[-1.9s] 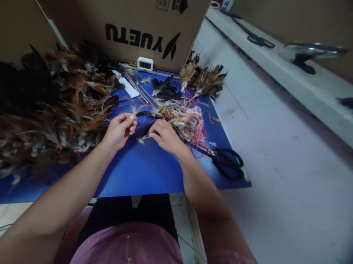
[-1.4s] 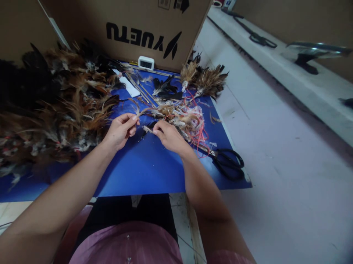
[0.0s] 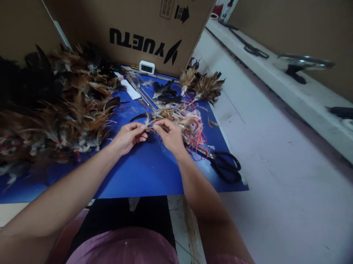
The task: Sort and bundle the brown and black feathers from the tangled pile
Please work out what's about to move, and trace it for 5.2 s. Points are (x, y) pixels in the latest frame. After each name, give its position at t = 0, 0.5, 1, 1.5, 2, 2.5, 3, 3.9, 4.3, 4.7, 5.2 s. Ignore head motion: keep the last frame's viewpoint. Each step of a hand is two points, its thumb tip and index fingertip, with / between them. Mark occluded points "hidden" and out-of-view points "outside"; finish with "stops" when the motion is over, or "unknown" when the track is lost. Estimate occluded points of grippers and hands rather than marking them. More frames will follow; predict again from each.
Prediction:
right hand: (153, 126)/(153, 127) (154, 126)/(152, 128) (153, 126)/(153, 129) (152, 126)/(152, 129) (163, 119)/(162, 120) (146, 130)/(147, 127) (147, 128)/(148, 125) (152, 129)/(151, 125) (147, 128)/(150, 132) (148, 128)/(150, 131) (148, 129)/(152, 134)

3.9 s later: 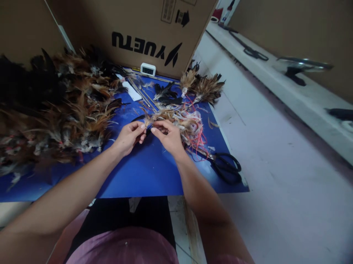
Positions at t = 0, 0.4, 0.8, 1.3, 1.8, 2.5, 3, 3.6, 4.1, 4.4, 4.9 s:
small brown feather bunch: (149, 120) (153, 122) (153, 122) (154, 122) (155, 121) (155, 122) (154, 121) (137, 109) (133, 107) (128, 106) (130, 106)
left hand: (149, 126)/(144, 131) (152, 129)/(148, 134) (153, 129)/(148, 135) (151, 131)/(148, 135) (151, 130)/(150, 135) (152, 130)/(149, 134) (152, 129)/(148, 133) (138, 117)/(134, 121) (134, 115)/(131, 120) (131, 113)/(128, 117) (131, 112)/(129, 117)
right hand: (153, 130)/(152, 126) (148, 129)/(151, 133) (149, 129)/(151, 131) (149, 130)/(152, 134) (150, 128)/(153, 134) (149, 128)/(152, 133) (149, 128)/(152, 130) (157, 127)/(156, 124) (155, 124)/(150, 121) (153, 113)/(150, 112) (147, 105)/(146, 106)

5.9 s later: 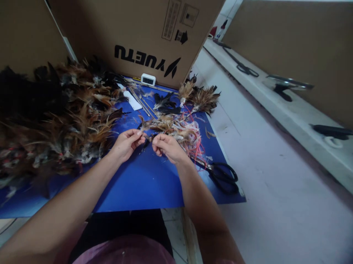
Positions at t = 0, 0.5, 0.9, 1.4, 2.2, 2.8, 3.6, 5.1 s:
small brown feather bunch: (145, 125) (147, 129) (148, 130) (148, 129) (149, 131) (152, 134) stops
left hand: (144, 132)/(142, 134) (142, 137)/(143, 136) (146, 138)/(145, 138) (147, 135)/(144, 137) (149, 136)/(145, 138) (147, 136)/(147, 138) (148, 138)/(148, 142) (151, 141)/(148, 145)
right hand: (153, 140)/(156, 144) (147, 142)/(146, 138) (149, 142)/(146, 141) (146, 140)/(146, 141) (150, 139)/(150, 142) (152, 137)/(154, 141) (152, 139)/(155, 143) (157, 138)/(155, 140)

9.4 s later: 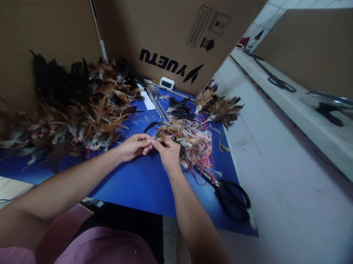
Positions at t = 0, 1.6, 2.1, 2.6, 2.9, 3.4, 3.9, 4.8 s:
small brown feather bunch: (159, 136) (162, 128) (162, 128) (164, 127) (166, 139) (149, 111) (148, 113) (161, 127)
grey-brown feather: (164, 98) hidden (158, 94) (161, 93) (166, 111) (181, 137) hidden hidden
left hand: (154, 141)/(151, 144) (157, 131)/(154, 137) (156, 132)/(154, 137) (157, 133)/(154, 137) (157, 142)/(155, 145) (148, 126)/(140, 129) (148, 124)/(145, 126) (157, 136)/(152, 138)
right hand: (153, 139)/(153, 143) (153, 94)/(161, 94) (157, 95)/(157, 92) (159, 91)/(163, 91) (169, 117)/(172, 117) (188, 143)/(185, 143) (173, 145)/(169, 145) (173, 139)/(176, 139)

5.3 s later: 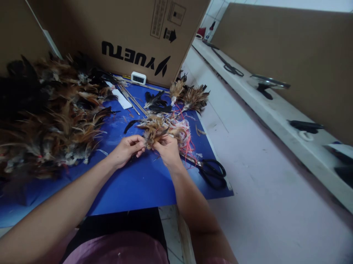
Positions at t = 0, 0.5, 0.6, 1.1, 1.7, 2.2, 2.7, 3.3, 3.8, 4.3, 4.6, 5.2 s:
small brown feather bunch: (152, 134) (150, 135) (150, 135) (151, 135) (152, 135) (149, 136) (116, 110) (126, 114) (127, 114) (125, 112) stops
black feather: (138, 143) (138, 143) (138, 143) (138, 143) (138, 143) (138, 143) (138, 143) (138, 143) (138, 143) (130, 148) (136, 146) (158, 131)
left hand: (147, 144)/(142, 147) (148, 144)/(144, 148) (148, 143)/(143, 148) (148, 144)/(143, 148) (148, 144)/(144, 147) (145, 142)/(141, 143) (122, 121)/(114, 126) (129, 124)/(123, 128) (128, 125)/(123, 127) (126, 124)/(122, 126) stops
right hand: (148, 140)/(151, 139) (146, 141)/(151, 143) (146, 142)/(151, 143) (146, 142)/(149, 142) (146, 142)/(146, 140) (148, 141)/(147, 139) (149, 146)/(144, 144) (152, 143)/(147, 143) (128, 160)/(136, 157) (140, 154)/(139, 156) (148, 159)/(149, 160) (156, 154)/(160, 152)

